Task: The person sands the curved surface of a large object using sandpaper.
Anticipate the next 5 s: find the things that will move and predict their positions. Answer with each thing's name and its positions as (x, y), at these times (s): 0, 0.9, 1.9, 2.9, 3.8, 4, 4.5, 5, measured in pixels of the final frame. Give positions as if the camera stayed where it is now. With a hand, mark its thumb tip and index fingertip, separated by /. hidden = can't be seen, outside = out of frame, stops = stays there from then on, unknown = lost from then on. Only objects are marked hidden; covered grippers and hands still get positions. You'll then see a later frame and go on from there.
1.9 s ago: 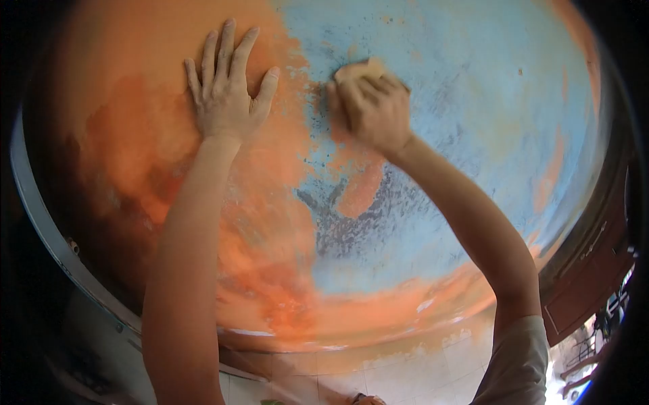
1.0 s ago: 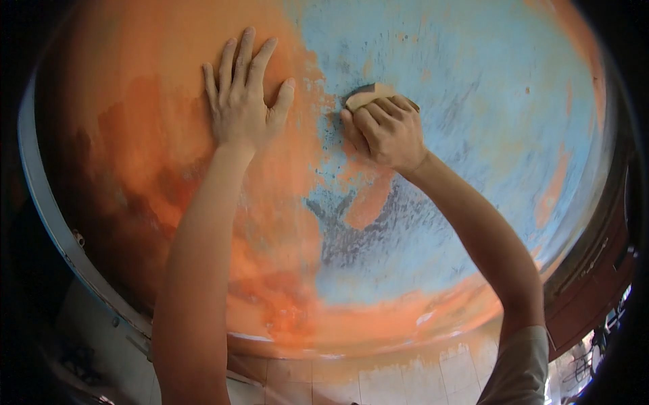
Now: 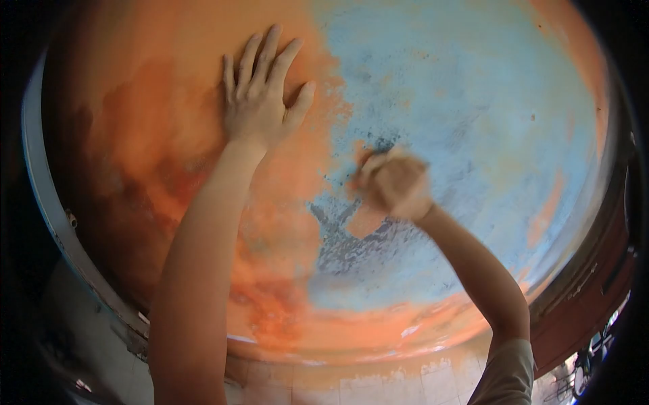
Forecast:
tan sandpaper sheet: (386, 165) (341, 241) (351, 190) (396, 136) (366, 163) (355, 192) (353, 200) (338, 198)
right hand: (362, 178)/(379, 189) (334, 243)/(344, 246) (342, 205)/(343, 208) (369, 159)/(374, 159) (344, 179)/(362, 185) (339, 199)/(351, 209) (345, 209)/(352, 216) (330, 207)/(344, 213)

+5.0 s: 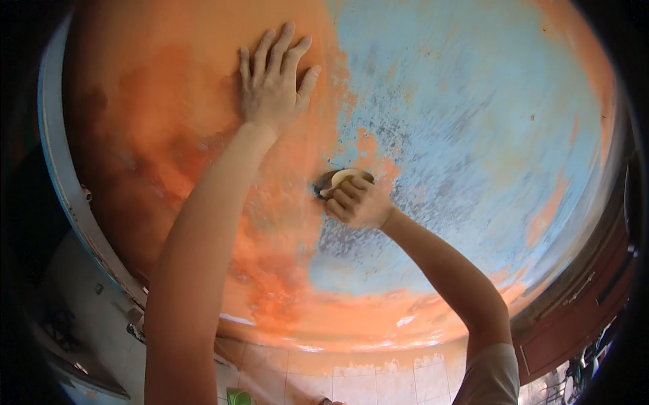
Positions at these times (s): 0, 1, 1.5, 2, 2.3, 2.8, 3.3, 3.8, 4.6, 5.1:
tan sandpaper sheet: (340, 182) (349, 180) (345, 172) (351, 170) (356, 116) (349, 133) (359, 127) (351, 137) (346, 208) (358, 205)
left hand: (310, 69)/(305, 38) (373, 221)/(365, 182) (359, 189)/(366, 164) (366, 183)/(376, 156) (372, 149)/(384, 120) (366, 160)/(377, 131) (379, 162)/(386, 130) (380, 165)/(380, 136) (367, 211)/(369, 186) (377, 208)/(380, 184)
right hand: (332, 190)/(345, 197) (447, 130)/(453, 105) (486, 94)/(503, 83) (487, 94)/(502, 83) (487, 94)/(503, 83) (486, 94)/(504, 82) (481, 121)/(500, 103) stops

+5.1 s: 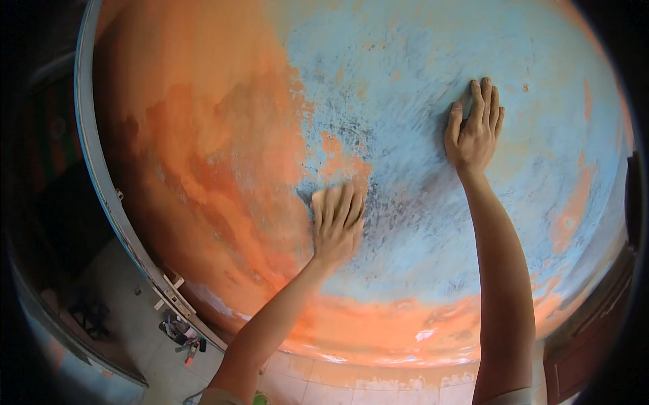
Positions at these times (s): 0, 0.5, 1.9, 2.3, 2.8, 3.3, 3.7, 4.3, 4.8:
tan sandpaper sheet: (337, 206) (327, 198) (327, 132) (330, 150) (329, 177) (329, 166) (325, 193) (322, 186) (321, 200)
left hand: (358, 209)/(357, 185) (352, 204)/(348, 180) (359, 157)/(353, 126) (359, 175)/(356, 148) (353, 194)/(351, 167) (354, 188)/(352, 159) (348, 201)/(346, 175) (346, 199)/(342, 171) (344, 210)/(343, 184)

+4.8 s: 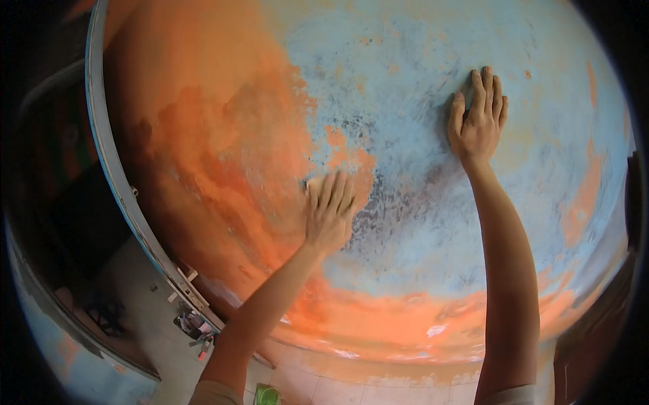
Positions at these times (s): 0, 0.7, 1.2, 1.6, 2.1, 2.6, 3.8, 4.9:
tan sandpaper sheet: (329, 192) (330, 131) (328, 135) (328, 164) (332, 187) (333, 187) (328, 126) (326, 134)
left hand: (351, 202)/(350, 176) (361, 150)/(355, 121) (355, 157)/(349, 127) (358, 179)/(353, 151) (356, 195)/(351, 173) (358, 197)/(356, 170) (355, 149)/(352, 122) (355, 154)/(351, 127)

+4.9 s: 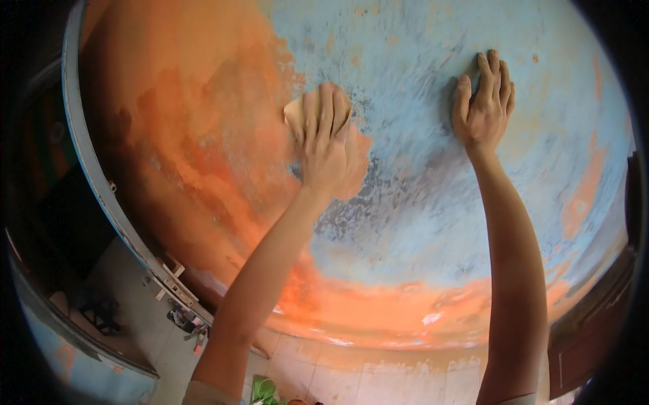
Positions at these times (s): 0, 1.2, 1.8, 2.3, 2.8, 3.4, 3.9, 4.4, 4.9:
tan sandpaper sheet: (316, 112) (325, 159) (329, 207) (326, 191) (323, 175) (323, 186) (318, 138) (320, 158) (322, 170)
left hand: (349, 134)/(345, 105) (358, 174)/(352, 146) (351, 214)/(345, 188) (352, 203)/(351, 180) (352, 192)/(343, 163) (350, 204)/(348, 180) (350, 157)/(342, 125) (350, 181)/(347, 152) (347, 182)/(348, 157)

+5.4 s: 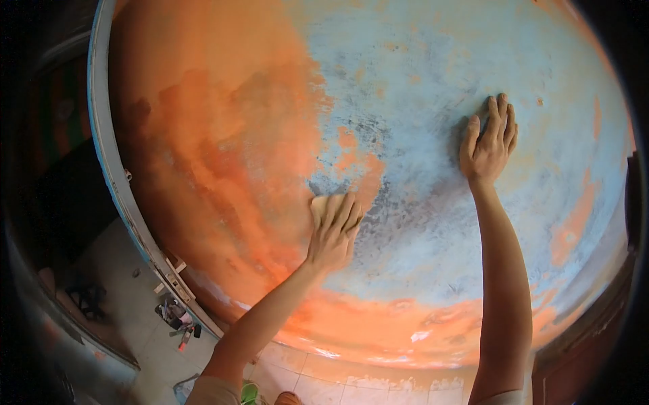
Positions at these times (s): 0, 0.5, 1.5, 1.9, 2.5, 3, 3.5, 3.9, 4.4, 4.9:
tan sandpaper sheet: (334, 211) (336, 202) (355, 144) (348, 147) (336, 163) (362, 162) (374, 168) (413, 124) (393, 115) (390, 102)
left hand: (355, 222)/(357, 201) (358, 216)/(360, 192) (380, 169)/(377, 137) (366, 189)/(364, 146) (329, 226)/(297, 194) (340, 260)/(297, 228) (341, 266)/(301, 237) (342, 266)/(302, 240) stops
right hand: (474, 118)/(491, 98) (475, 119)/(491, 99) (347, 182)/(340, 168) (327, 162)/(331, 143) (316, 179)/(322, 149) (355, 194)/(343, 167) (375, 192)/(357, 179) (397, 167)/(379, 141) (378, 161)/(359, 135) (381, 144)/(363, 121)

